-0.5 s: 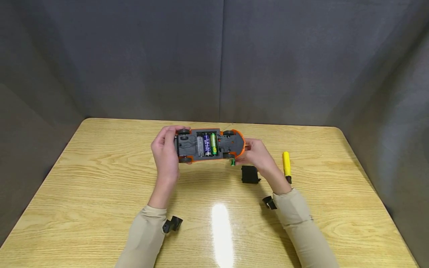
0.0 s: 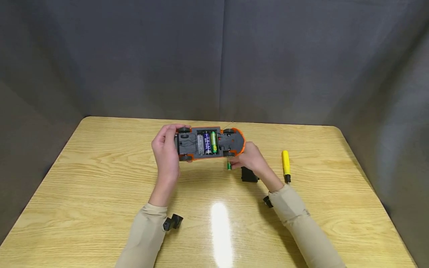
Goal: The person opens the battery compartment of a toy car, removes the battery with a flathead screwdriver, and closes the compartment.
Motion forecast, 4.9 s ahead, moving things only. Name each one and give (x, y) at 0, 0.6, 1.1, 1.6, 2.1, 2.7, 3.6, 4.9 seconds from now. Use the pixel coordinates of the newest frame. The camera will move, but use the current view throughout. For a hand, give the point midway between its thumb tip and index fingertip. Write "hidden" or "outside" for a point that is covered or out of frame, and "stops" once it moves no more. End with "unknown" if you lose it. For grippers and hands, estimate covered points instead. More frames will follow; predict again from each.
green AA battery: (229, 165) (228, 175) (224, 168) stops
blue AA battery: (207, 143) (210, 143) (211, 144) (213, 146) (213, 148) (216, 148) (217, 150) (214, 151)
green AA battery: (214, 142) (217, 143) (217, 144) (219, 146) (219, 147) (222, 147) hidden (221, 153)
left hand: (183, 127) (185, 128) (186, 128) (189, 130) (191, 130) stops
right hand: (227, 151) (225, 158) (236, 146) (248, 132) (241, 134) (221, 147) (216, 152) (214, 152)

